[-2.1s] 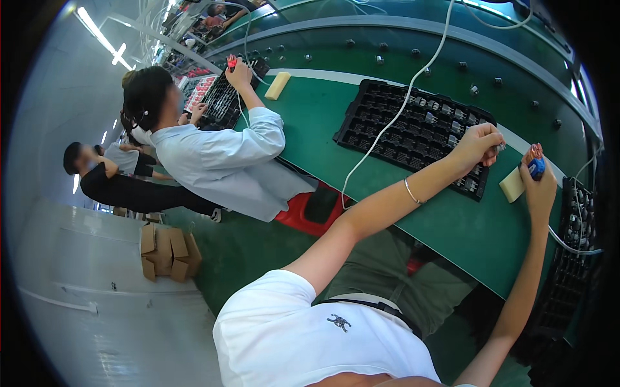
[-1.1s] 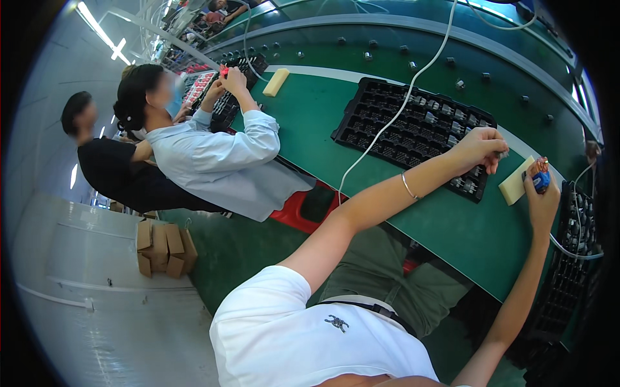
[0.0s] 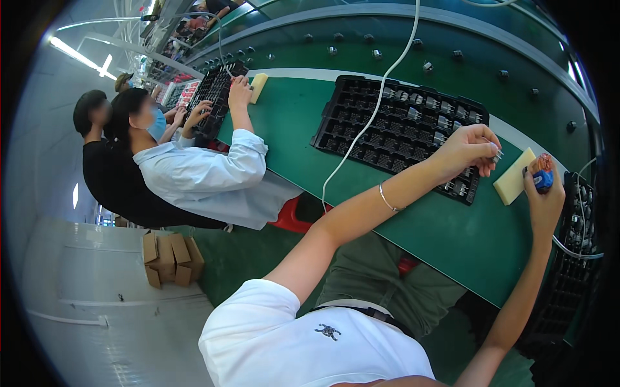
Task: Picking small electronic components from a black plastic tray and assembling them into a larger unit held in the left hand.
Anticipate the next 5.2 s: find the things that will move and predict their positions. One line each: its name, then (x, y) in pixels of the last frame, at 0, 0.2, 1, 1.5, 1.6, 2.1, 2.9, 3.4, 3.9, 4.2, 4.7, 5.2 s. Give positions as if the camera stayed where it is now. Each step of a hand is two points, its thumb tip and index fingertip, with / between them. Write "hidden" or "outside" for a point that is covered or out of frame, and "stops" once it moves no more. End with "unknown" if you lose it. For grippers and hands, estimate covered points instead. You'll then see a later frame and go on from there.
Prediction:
right hand: (533, 172)/(545, 158) (533, 172)/(545, 158) (533, 172)/(547, 158) (532, 172)/(546, 158) (532, 172)/(546, 158) (532, 171)/(544, 158) (532, 171)/(543, 159) (532, 171)/(545, 158) (532, 171)/(544, 158) (529, 172)/(543, 158) (529, 172)/(538, 159) (542, 173)/(544, 175)

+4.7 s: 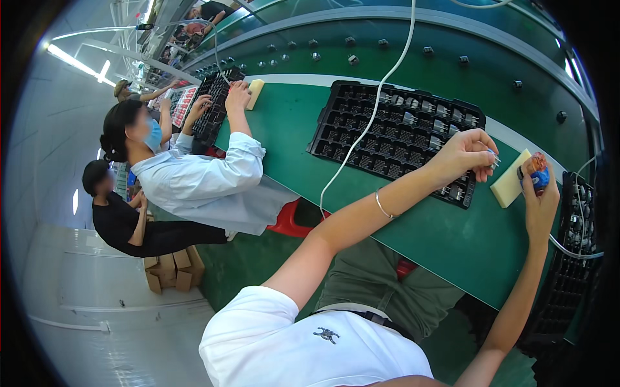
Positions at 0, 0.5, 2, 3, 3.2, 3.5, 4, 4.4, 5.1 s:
blue and orange handheld test fixture: (540, 173) (546, 172) (527, 98) (515, 173) (517, 178) (548, 189) (531, 175) (531, 175) (533, 106)
small metal-pinned component: (494, 161) (492, 160) (489, 158) (493, 170) (496, 174) (530, 185) hidden hidden (521, 122)
small metal-pinned component: hidden hidden hidden hidden hidden hidden hidden (457, 113) (469, 133)
small metal-pinned component: hidden (534, 174) (516, 114) (493, 95) stops
left hand: (493, 156)/(493, 154) (489, 154)/(493, 150) (491, 158)/(492, 153) (495, 181)/(489, 167) (493, 185)/(481, 158) (392, 83)/(372, 85) (387, 85)/(373, 88) (449, 101)/(455, 110) (468, 121)/(474, 123)
right hand: (527, 172)/(536, 158) (540, 173)/(541, 174) (516, 101)/(522, 99) (510, 170)/(508, 154) (514, 177)/(513, 157) (537, 181)/(548, 176) (518, 178)/(533, 168) (520, 179)/(535, 169) (522, 108)/(528, 110)

